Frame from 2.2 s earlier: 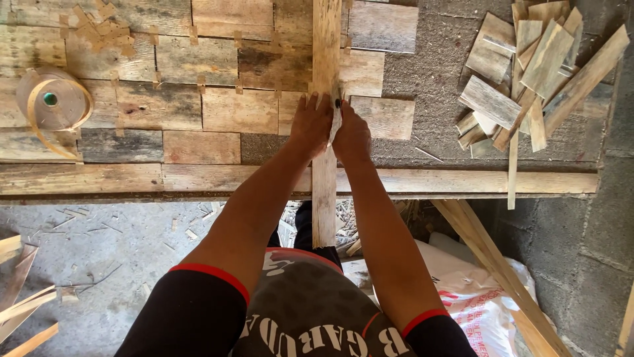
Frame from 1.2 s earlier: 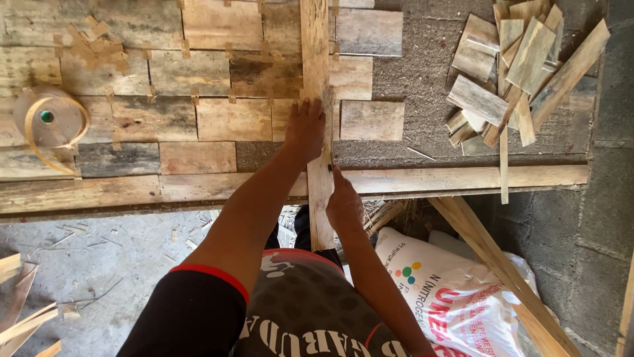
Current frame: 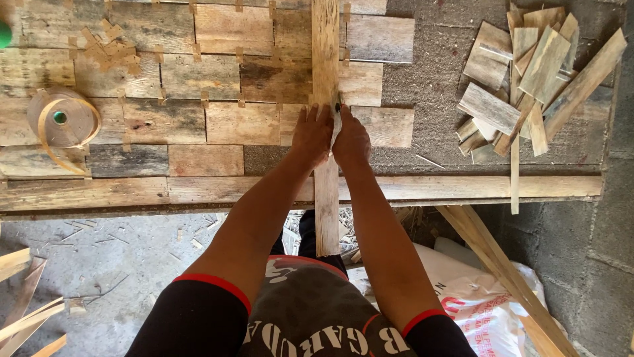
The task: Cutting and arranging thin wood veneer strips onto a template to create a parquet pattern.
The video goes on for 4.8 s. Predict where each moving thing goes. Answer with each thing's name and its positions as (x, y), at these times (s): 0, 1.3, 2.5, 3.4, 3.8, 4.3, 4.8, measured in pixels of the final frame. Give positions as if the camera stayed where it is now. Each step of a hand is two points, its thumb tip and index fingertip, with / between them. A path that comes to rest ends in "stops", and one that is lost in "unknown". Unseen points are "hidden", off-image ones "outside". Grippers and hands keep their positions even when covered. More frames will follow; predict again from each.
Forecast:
long wooden straightedge plank: (326, 112) (325, 113) (323, 114) (327, 116) (327, 110) (339, 109) (445, 117)
red utility knife: (339, 111) (342, 193) (364, 133) (427, 241) (367, 223) (358, 226) (417, 235)
short tan veneer tile: hidden hidden hidden hidden hidden (320, 118) (328, 130)
left hand: (324, 148)/(329, 114) (326, 145)/(329, 116) (330, 155)/(333, 120) (332, 153)/(334, 117) (331, 150)/(330, 119) (335, 145)/(315, 118) (324, 153)/(307, 140)
right hand: (343, 129)/(345, 104) (348, 210)/(347, 187) (341, 150)/(349, 150) (414, 231)/(407, 230) (348, 230)/(353, 227) (346, 238)/(349, 234) (394, 239)/(399, 239)

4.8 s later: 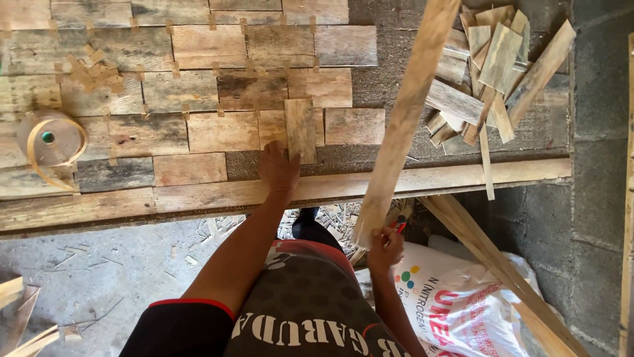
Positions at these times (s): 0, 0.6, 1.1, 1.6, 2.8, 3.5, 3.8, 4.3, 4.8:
long wooden straightedge plank: (409, 109) (428, 67) (425, 44) (421, 59) stops
red utility knife: (399, 227) (451, 157) (441, 167) (440, 159) stops
short tan veneer tile: (300, 130) (301, 130) (296, 127) (252, 137) (258, 159) (255, 164) stops
left hand: (299, 152)/(282, 141) (292, 151)/(279, 147) (290, 155)/(285, 156) (259, 168)/(255, 168) (280, 181)/(274, 186) (228, 197)/(215, 181) (234, 199)/(215, 178) stops
right hand: (375, 230)/(380, 230) (429, 162)/(431, 160) (402, 148)/(421, 138) (368, 146)/(366, 110) (310, 170)/(309, 164) (285, 168)/(294, 176) (284, 165)/(293, 172) (284, 162)/(292, 167) (283, 158)/(291, 158)

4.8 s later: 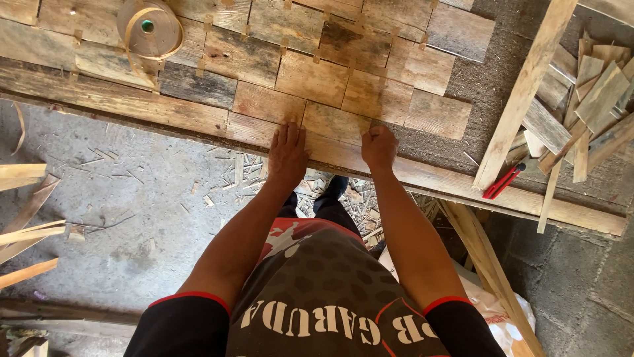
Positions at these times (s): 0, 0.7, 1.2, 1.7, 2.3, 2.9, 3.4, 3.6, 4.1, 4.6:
left hand: (310, 153)/(302, 125) (309, 153)/(302, 126) (310, 154)/(303, 126) (310, 153)/(303, 126) (310, 155)/(303, 126) (325, 150)/(318, 120) (329, 144)/(327, 114) (330, 144)/(327, 115) (330, 148)/(335, 121) (331, 149)/(331, 121)
right hand: (364, 132)/(371, 134) (362, 130)/(371, 134) (363, 130)/(372, 133) (351, 151)/(365, 124) (341, 152)/(358, 127) (339, 152)/(357, 127) (338, 154)/(357, 128) (337, 155)/(358, 129) (336, 158)/(357, 130) (390, 172)/(408, 147)

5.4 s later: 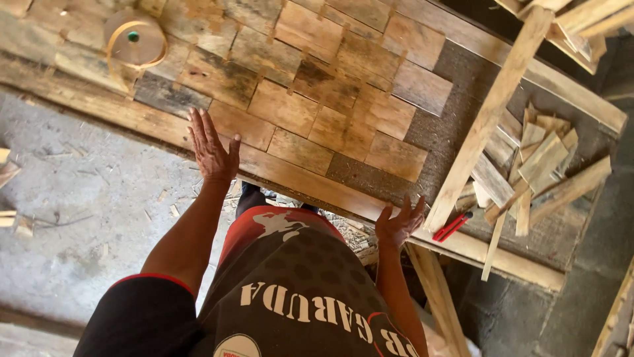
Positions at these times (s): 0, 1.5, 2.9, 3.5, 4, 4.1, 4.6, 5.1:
long veneer strip with dark stain: (568, 191) (568, 191) (568, 191) (583, 167) (571, 161) (573, 163) (598, 176) (554, 152)
left hand: (239, 132)/(202, 109) (318, 187)/(317, 162) (320, 190)/(317, 164) (317, 189)/(312, 162) (317, 187)/(312, 160) (317, 187)/(312, 161) (318, 185)/(314, 159) (351, 169)/(353, 146)
right hand: (388, 205)/(405, 194) (486, 155)/(499, 148) (490, 160)/(532, 161) (529, 166)/(533, 172) (510, 184)/(536, 194) (515, 184)/(538, 194) (547, 193)/(546, 199) (502, 189)/(510, 185)

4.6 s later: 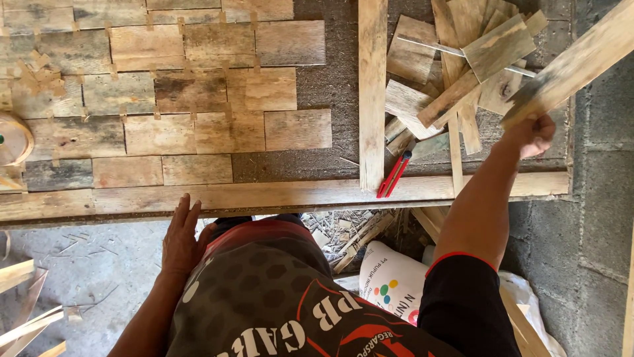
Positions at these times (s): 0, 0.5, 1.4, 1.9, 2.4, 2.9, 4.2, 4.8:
long wooden straightedge plank: (372, 84) (372, 84) (372, 84) (372, 84) (372, 84) (373, 80) (366, 94) (338, 100)
long veneer strip with dark stain: (575, 64) (456, 84) (164, 213) (164, 208) (180, 197) (210, 166) (261, 137) (261, 139)
left hand: (215, 226)/(199, 202) (225, 205)/(210, 181) (175, 181)/(175, 184) (192, 191)/(189, 191) (170, 186)/(169, 188) (191, 163)/(190, 165) (223, 142)/(222, 146) (226, 144)/(223, 149)
right hand: (528, 106)/(529, 115) (442, 137)/(449, 129) (284, 199)/(283, 190) (267, 210)/(263, 172) (301, 191)/(309, 164) (343, 183)/(373, 163) (336, 202)/(369, 183) (317, 218)/(348, 196)

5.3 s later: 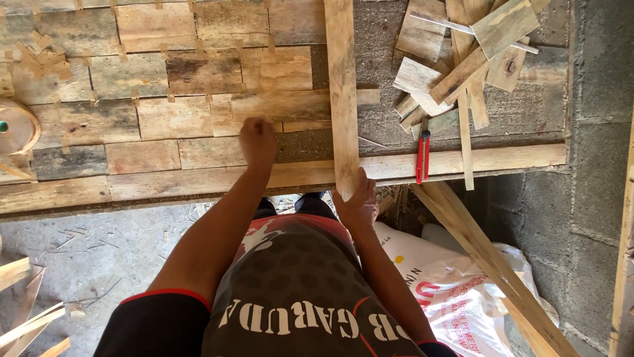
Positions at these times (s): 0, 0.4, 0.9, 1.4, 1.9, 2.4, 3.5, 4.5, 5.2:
long wooden straightedge plank: (342, 81) (369, 87) (385, 92) (356, 92) (343, 93) (344, 92) (342, 90) stops
red utility knife: (423, 157) (423, 157) (423, 157) (423, 157) (423, 157) (423, 157) (423, 157) (408, 140) (352, 116)
left hand: (265, 121)/(266, 125) (308, 127)/(311, 95) (300, 122)/(311, 93) (307, 130)/(314, 97) (322, 126)/(333, 104) (319, 128)/(331, 107) (317, 131)/(330, 107) (330, 131)/(342, 102) (329, 132)/(340, 102)
right hand: (334, 193)/(363, 169) (343, 193)/(375, 169) (351, 196)/(387, 176) (340, 200)/(372, 176) (330, 197)/(359, 172) (330, 194)/(358, 169) (330, 194)/(358, 169) (405, 144)/(412, 141) (356, 136)/(361, 104)

